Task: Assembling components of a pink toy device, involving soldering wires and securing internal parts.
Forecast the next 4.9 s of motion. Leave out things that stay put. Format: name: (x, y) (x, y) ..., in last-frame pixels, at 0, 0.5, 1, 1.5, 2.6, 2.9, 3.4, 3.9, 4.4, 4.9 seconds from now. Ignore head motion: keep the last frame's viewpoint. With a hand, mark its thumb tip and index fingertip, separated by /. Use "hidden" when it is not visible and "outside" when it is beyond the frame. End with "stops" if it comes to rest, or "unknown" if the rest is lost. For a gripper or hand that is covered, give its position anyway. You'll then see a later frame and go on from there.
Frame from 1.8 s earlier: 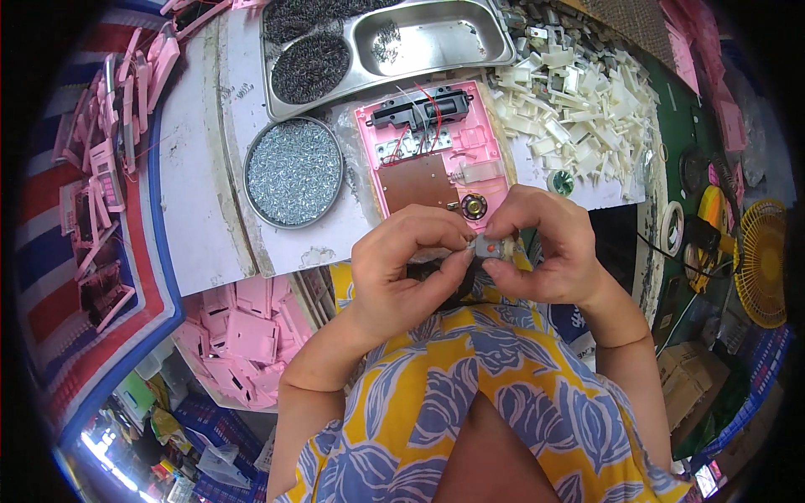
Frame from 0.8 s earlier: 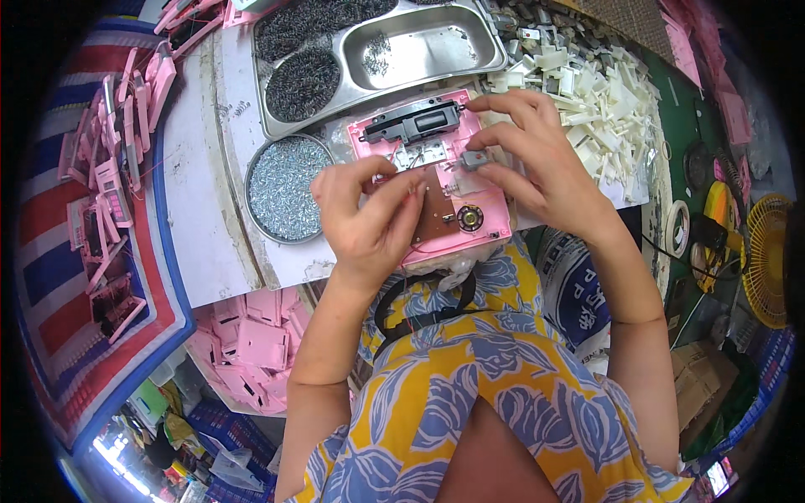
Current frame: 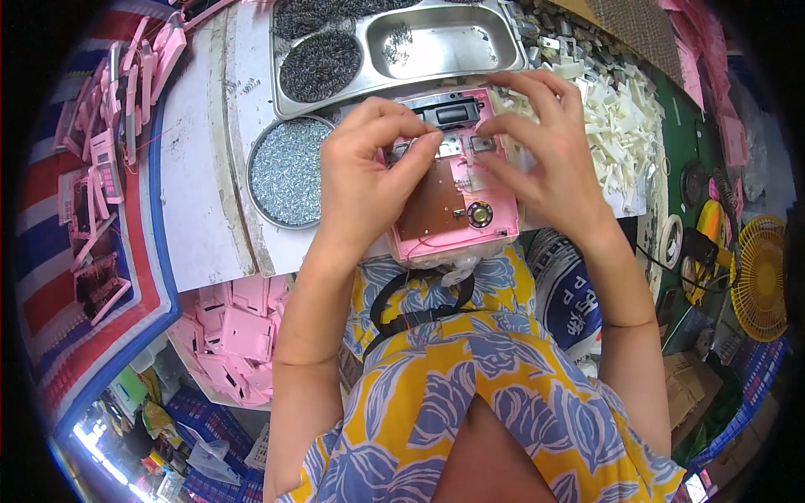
black soldering iron: hidden hidden hidden hidden (613, 228) (591, 220) (583, 217) (590, 221) (599, 214) (601, 208)
left hand: (433, 139)/(427, 132) (438, 176)/(439, 145) (390, 170)/(379, 152) (459, 165)/(463, 161) (472, 158)/(466, 151) (471, 155)/(467, 148) (472, 154)/(465, 148) (471, 155)/(464, 147) (474, 153)/(470, 139) (475, 148)/(475, 142)
right hand: (491, 153)/(494, 132) (468, 158)/(470, 146) (485, 176)/(484, 161) (520, 179)/(524, 167) (613, 223)/(625, 204) (566, 215)/(579, 192) (552, 208)/(567, 188) (565, 215)/(580, 195) (575, 208)/(592, 186) (574, 198)/(589, 178)

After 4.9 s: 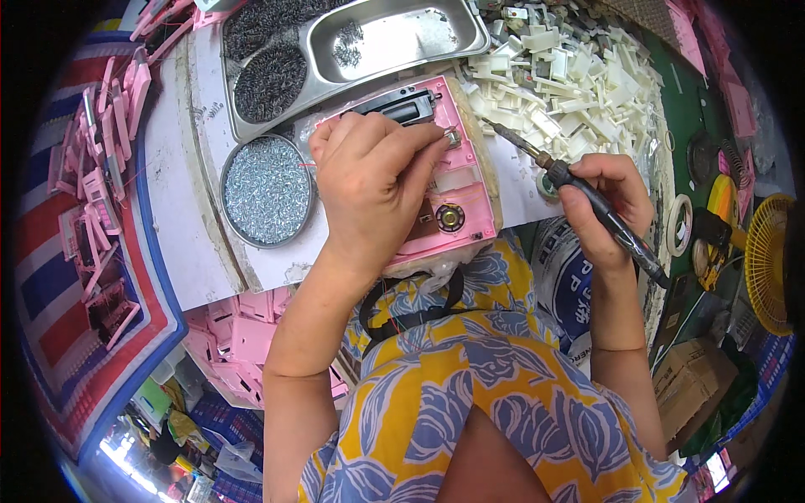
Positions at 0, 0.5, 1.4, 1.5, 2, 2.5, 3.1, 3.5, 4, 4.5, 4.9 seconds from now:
black soldering iron: (589, 199) (574, 201) (574, 205) (575, 205) (583, 200) (595, 182) (563, 201) (555, 201) (570, 203) (577, 200) (588, 172)
left hand: (436, 146)/(434, 140) (438, 142)/(431, 144) (436, 141)/(432, 141) (437, 141)/(433, 140) (439, 139)/(434, 138) (396, 166)/(379, 138) (442, 143)/(437, 137) (441, 140)/(437, 137) (440, 138)/(435, 134) (445, 153)/(435, 137) (343, 172)/(337, 160)
right hand: (556, 189)/(573, 164) (539, 195)/(553, 169) (540, 203)/(559, 176) (544, 201)/(563, 177) (551, 192)/(568, 168) (571, 175)/(587, 151) (528, 197)/(545, 170) (517, 198)/(534, 171) (534, 198)/(554, 174) (545, 191)/(563, 167) (566, 166)/(584, 140)

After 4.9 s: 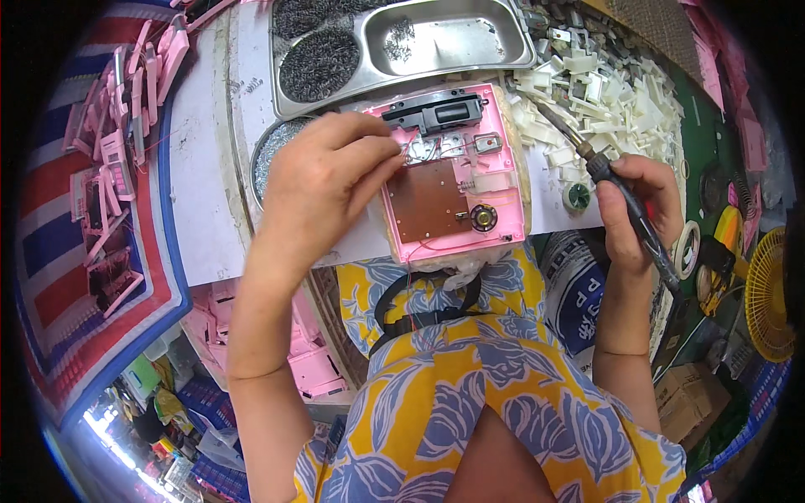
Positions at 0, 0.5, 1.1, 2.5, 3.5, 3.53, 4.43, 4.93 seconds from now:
black soldering iron: (616, 189) (504, 103) (486, 113) (567, 194) (564, 194) (564, 194) (555, 184) (553, 178)
left hand: (388, 160)/(385, 148) (436, 141)/(434, 132) (435, 137)/(443, 140) (427, 143)/(421, 143) (427, 140)/(420, 140) (427, 140)/(420, 140) (435, 137)/(425, 139) (434, 136)/(424, 141)
right hand: (597, 181)/(615, 160) (461, 125)/(457, 52) (448, 128)/(436, 58) (540, 191)/(546, 163) (535, 193)/(543, 170) (535, 193)/(543, 169) (526, 181)/(524, 159) (524, 176)/(523, 152)

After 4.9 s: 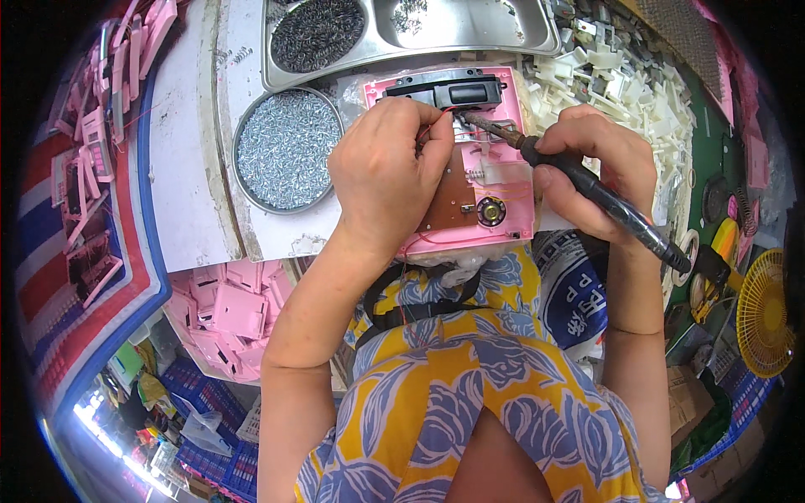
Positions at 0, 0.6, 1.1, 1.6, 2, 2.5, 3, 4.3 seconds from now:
black soldering iron: (574, 177) (604, 195) (616, 191) (658, 214) (650, 210) (534, 146) (607, 201) (615, 262)
left hand: (441, 117)/(430, 122) (444, 120)/(431, 125) (442, 125)/(429, 120) (497, 192)/(498, 181) (489, 185)/(486, 176) (483, 179)/(473, 175) (482, 187)/(480, 180) (477, 197)/(482, 184)
right hand: (541, 171)/(544, 145) (575, 191)/(585, 164) (594, 188)/(605, 158) (642, 207)/(657, 180) (624, 213)/(646, 173) (512, 170)/(517, 106) (558, 205)/(587, 157) (600, 263)/(604, 235)

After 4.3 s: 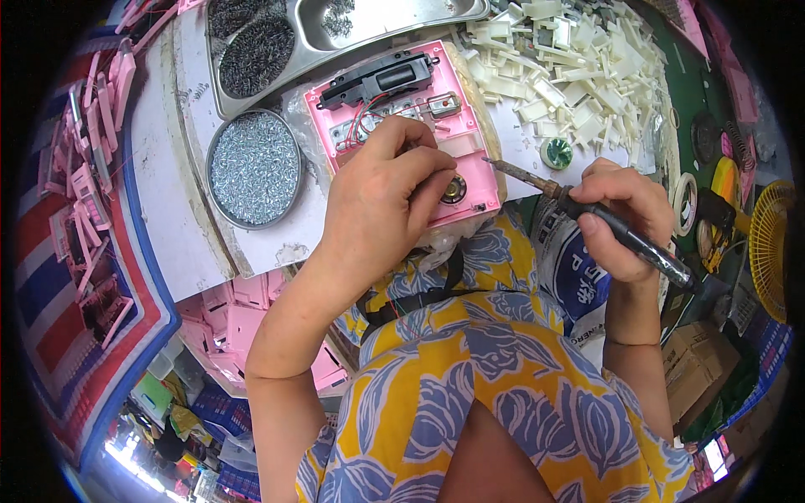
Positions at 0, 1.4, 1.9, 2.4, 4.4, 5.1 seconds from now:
black soldering iron: (594, 218) (614, 218) (750, 285) hidden hidden hidden
left hand: (436, 177)/(439, 163) (436, 185)/(446, 171) (426, 176)/(436, 165) (402, 167)/(403, 133) (411, 142)/(438, 108) (415, 137)/(441, 107)
right hand: (578, 221)/(575, 190) (601, 214)/(598, 180) (759, 272)/(760, 270) (722, 195)/(710, 170) (470, 95)/(474, 97) (466, 105)/(478, 99)

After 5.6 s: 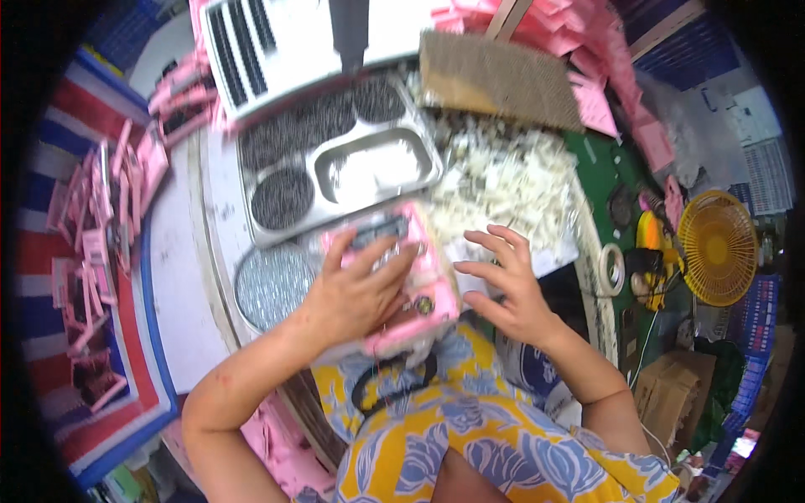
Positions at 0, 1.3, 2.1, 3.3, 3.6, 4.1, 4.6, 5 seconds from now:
pink plastic back cover: hidden (550, 125) (313, 259) (429, 247) (398, 269) (387, 279) stops
electric screwdriver: (350, 30) hidden hidden hidden hidden hidden hidden (282, 177)
left hand: (396, 297)/(404, 262) (453, 282)/(433, 196) (324, 296)/(309, 242) (397, 286)/(375, 234) (374, 302)/(332, 248) (367, 327)/(341, 294) (280, 287)/(275, 286) (262, 273)/(259, 275)
right hand: (467, 293)/(463, 267) (629, 133)/(640, 97) (429, 226)/(425, 210) (482, 225)/(476, 187) (437, 272)/(440, 223) (426, 280)/(413, 243) outside (247, 107)/(235, 82)

